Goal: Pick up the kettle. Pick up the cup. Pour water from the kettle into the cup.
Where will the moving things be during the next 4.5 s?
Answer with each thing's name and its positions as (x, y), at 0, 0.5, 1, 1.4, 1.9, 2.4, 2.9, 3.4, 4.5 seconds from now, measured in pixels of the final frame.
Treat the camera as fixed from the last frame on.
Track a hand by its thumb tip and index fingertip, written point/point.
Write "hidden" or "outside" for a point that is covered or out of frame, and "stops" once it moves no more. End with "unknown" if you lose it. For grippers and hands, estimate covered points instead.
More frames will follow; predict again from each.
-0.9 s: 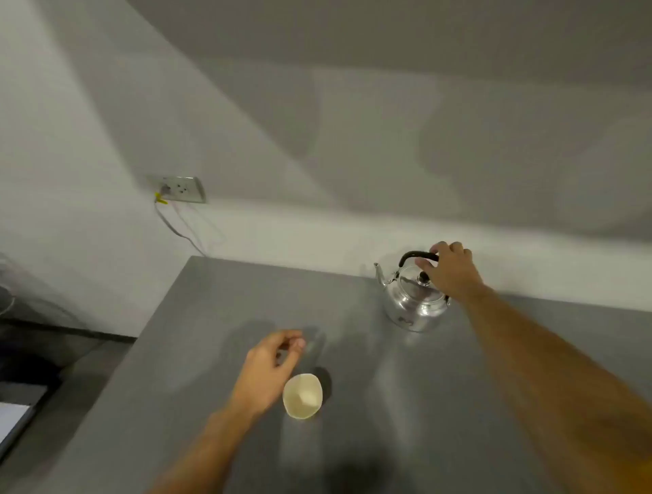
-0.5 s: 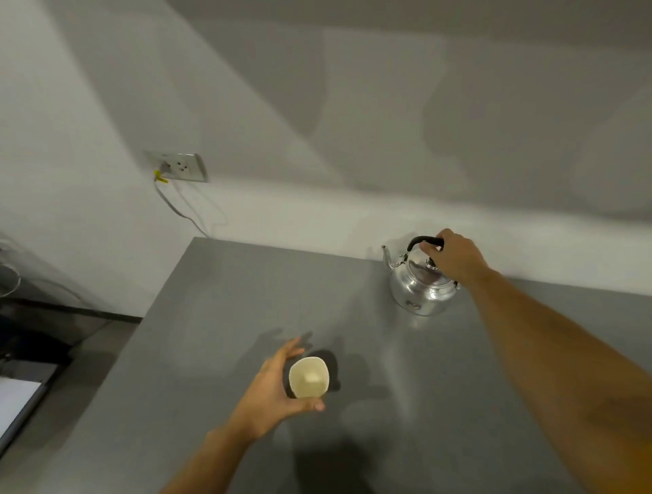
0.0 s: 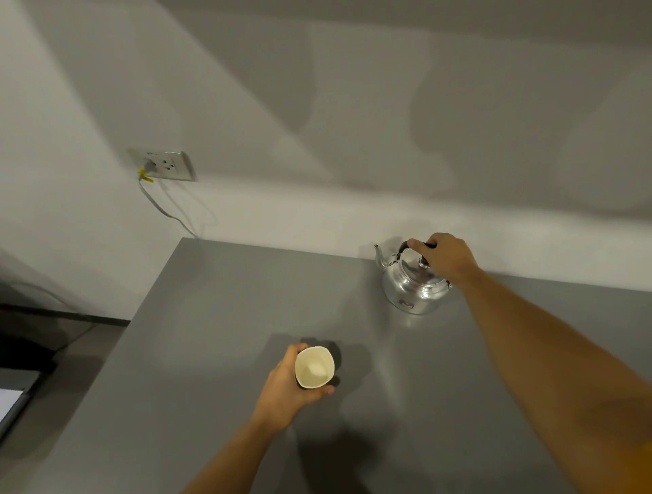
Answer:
silver metal kettle: (415, 282) (411, 305) (398, 315) (400, 323) (401, 312) (405, 307) (405, 304) (407, 301) (411, 302)
small paper cup: (315, 368) (322, 347) stops
left hand: (335, 395)/(314, 356) (341, 373)/(322, 338) stops
right hand: (409, 238)/(427, 256) (399, 252)/(423, 278) (366, 282)/(403, 287) (355, 305)/(388, 300) (341, 314)/(372, 307) (341, 312)/(373, 307) (340, 310)/(371, 305) (341, 309)/(374, 303) (346, 308)/(377, 303)

